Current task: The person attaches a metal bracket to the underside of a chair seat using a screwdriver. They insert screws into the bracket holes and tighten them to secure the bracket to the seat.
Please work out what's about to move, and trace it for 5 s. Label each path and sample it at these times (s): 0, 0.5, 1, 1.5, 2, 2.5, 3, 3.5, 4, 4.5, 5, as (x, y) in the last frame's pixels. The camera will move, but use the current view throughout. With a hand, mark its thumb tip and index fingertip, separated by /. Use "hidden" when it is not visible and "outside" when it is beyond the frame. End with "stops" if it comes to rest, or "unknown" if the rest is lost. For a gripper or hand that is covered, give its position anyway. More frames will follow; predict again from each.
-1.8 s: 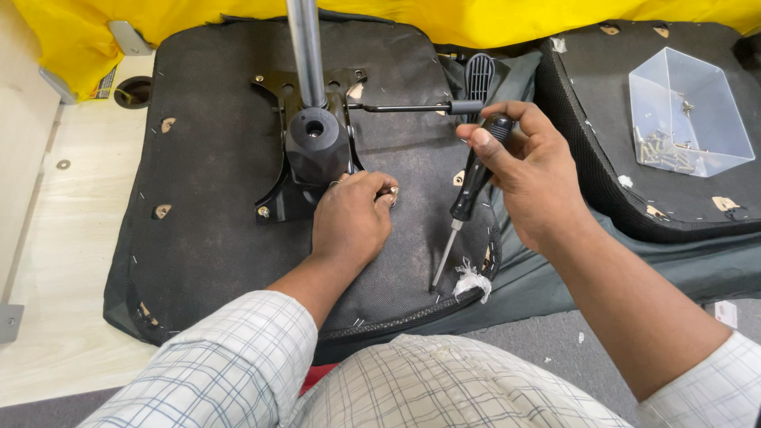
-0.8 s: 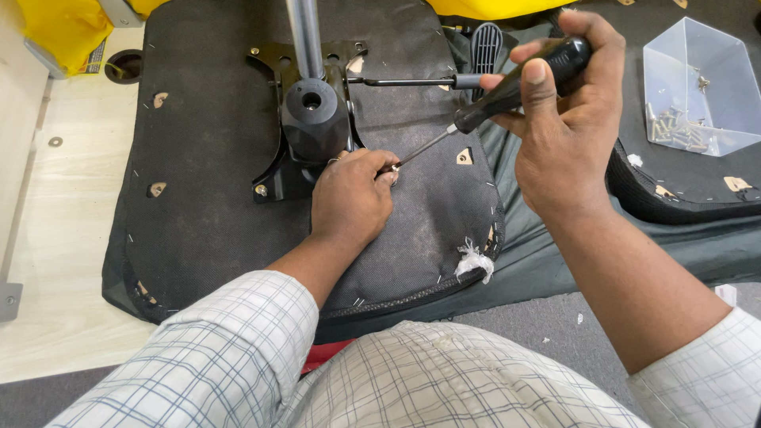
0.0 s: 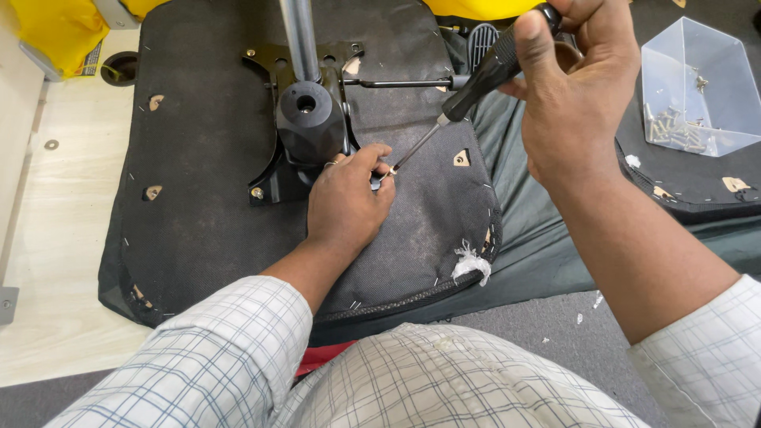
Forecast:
black-handled screwdriver: (472, 92) (479, 107) (473, 101) (471, 95) (472, 98) (485, 115) (484, 116) (476, 115) (461, 108) (465, 104) (469, 103)
right hand: (526, 16)/(546, 11) (556, 36)/(575, 27) (527, 39)/(558, 41) (522, 50)/(556, 46) (514, 71)/(563, 63) (520, 92)/(580, 61) (537, 86)/(580, 68) (511, 96)/(564, 62) (495, 86)/(538, 51) (500, 71)/(538, 39) (513, 74)/(548, 33)

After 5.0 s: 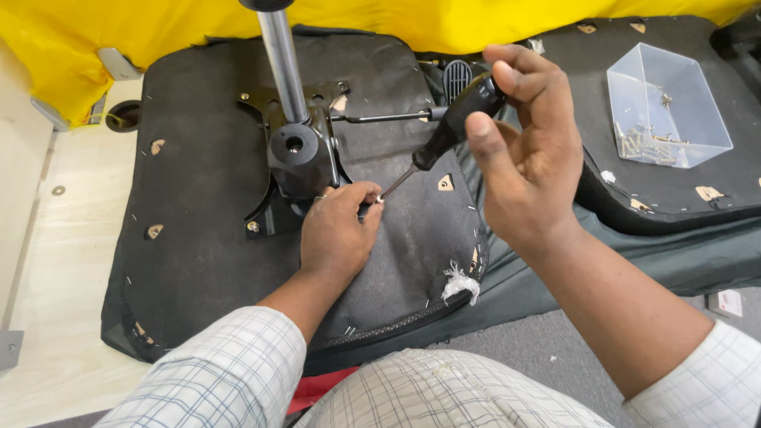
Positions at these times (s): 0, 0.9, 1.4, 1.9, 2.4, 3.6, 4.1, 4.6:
black-handled screwdriver: (440, 141) (446, 154) (443, 153) (452, 152) (472, 146) (442, 199) (390, 180) (399, 137)
small metal screw: (378, 200) (375, 208) hidden hidden hidden (365, 211) (347, 219) (342, 223)
left hand: (381, 206)/(376, 191) (389, 211)/(385, 195) (426, 200)/(416, 170) (425, 176)/(424, 177) (463, 171)/(459, 146) (372, 213)/(369, 207) (351, 218)/(342, 212) (344, 226)/(340, 223)
right hand: (476, 117)/(504, 80) (471, 123)/(512, 106) (458, 120)/(517, 111) (503, 130)/(533, 114) (502, 122)/(537, 111) (484, 141)/(482, 136) (391, 191)/(387, 180) (379, 191)/(371, 180)

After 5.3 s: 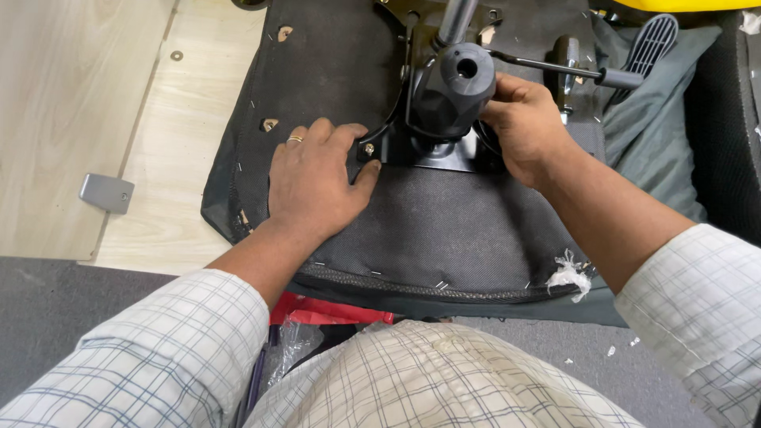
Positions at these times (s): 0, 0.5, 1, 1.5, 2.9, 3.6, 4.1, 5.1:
black-handled screwdriver: (565, 90) (565, 90) (565, 90) (565, 90) (576, 186) (609, 169) (668, 123) (704, 112)
black metal chair bracket with knob and lever: (442, 88) (442, 88) (441, 87) (440, 87) (421, 85) stops
left hand: (371, 167)/(358, 136) (373, 168)/(359, 135) (372, 167)/(358, 138) (373, 169)/(359, 138) (487, 170)/(489, 153) (492, 158)/(490, 152) (501, 160)/(505, 152) (492, 169)/(493, 119)
right hand: (465, 105)/(458, 87) (461, 126)/(454, 97) (465, 129)/(453, 78) (466, 130)/(454, 73) (558, 197)/(597, 120) (587, 167)/(599, 117) (623, 125)/(750, 34) (651, 97)/(748, 28)

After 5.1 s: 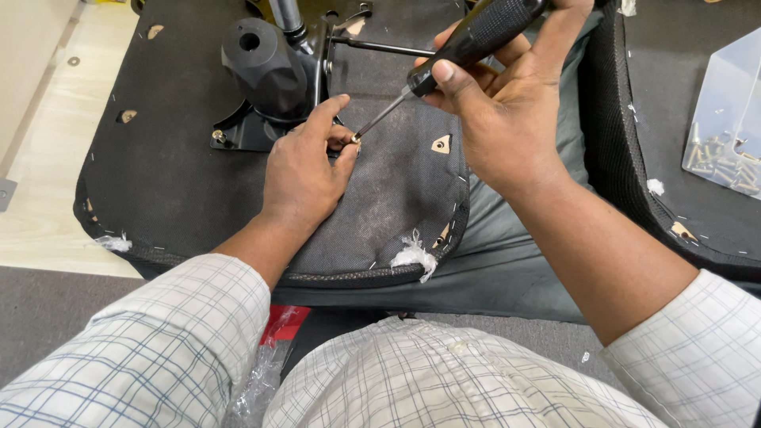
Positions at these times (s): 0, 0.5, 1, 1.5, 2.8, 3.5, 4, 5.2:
black-handled screwdriver: (438, 68) (428, 57) (442, 55) (443, 85) (438, 93) (449, 65) (438, 73) (425, 72)
left hand: (355, 151)/(345, 102) (352, 141)/(344, 111) (354, 139)/(339, 133) (349, 129)/(344, 129) (357, 139)/(349, 143) (358, 138)/(351, 143) (362, 136)/(351, 144) (363, 142)/(350, 137)
right hand: (442, 65)/outside (471, 30)/(499, 0) outside (460, 57)/outside (452, 66)/(496, 1) (478, 43)/outside (469, 55)/(523, 4) (443, 52)/outside

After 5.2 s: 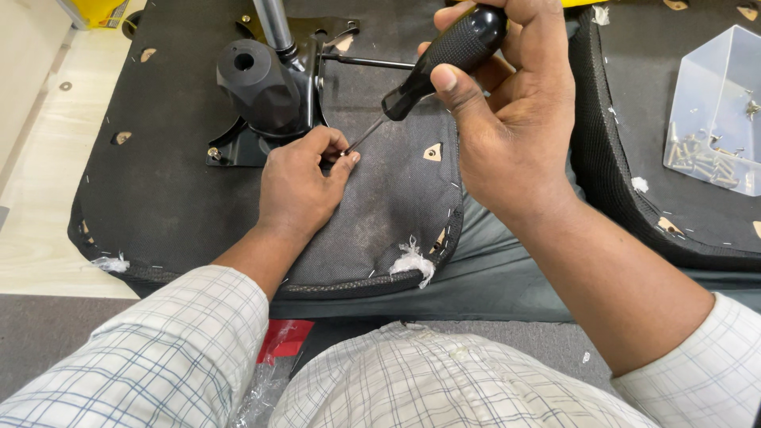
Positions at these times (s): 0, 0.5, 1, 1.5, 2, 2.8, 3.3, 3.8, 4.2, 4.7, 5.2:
black-handled screwdriver: (414, 89) (419, 98) (401, 93) (383, 82) (380, 93) (370, 87) (402, 79) (416, 94) (415, 99) (401, 103) (413, 102)
right hand: (431, 69)/(476, 13) (428, 66)/(493, 27) (434, 61)/(450, 8) (416, 49)/(411, 2) (363, 70)/(404, 11) (348, 99)/(382, 50) (403, 69)/outside (428, 71)/(484, 22) (424, 80)/(482, 32) (416, 101)/(460, 45) (432, 94)/(486, 48)

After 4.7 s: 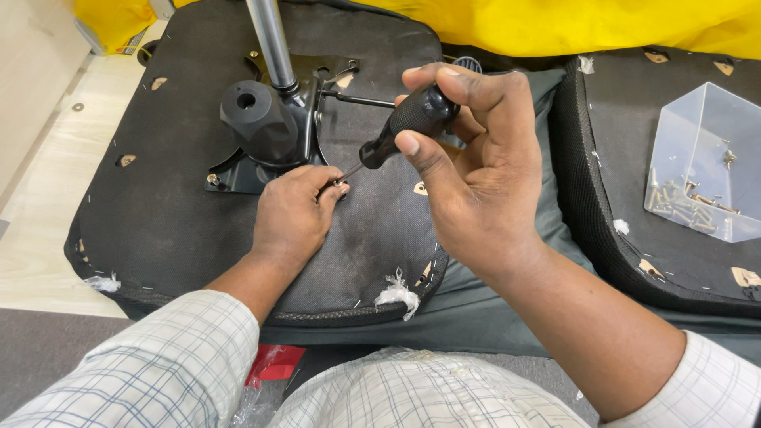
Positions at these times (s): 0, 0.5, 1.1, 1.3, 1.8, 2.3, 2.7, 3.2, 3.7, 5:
black-handled screwdriver: (388, 143) (399, 141) (409, 141) (413, 136) (409, 133) (409, 138) (407, 150) (414, 142) (410, 139) (410, 150)
right hand: (402, 141)/(443, 92) (418, 134)/(467, 96) (412, 134)/(481, 100) (457, 111)/(490, 75) (429, 108)/(480, 83) (430, 114)/(479, 92) (431, 132)/(481, 118) (446, 104)/(492, 94) (446, 115)/(484, 102) (415, 127)/(471, 103)

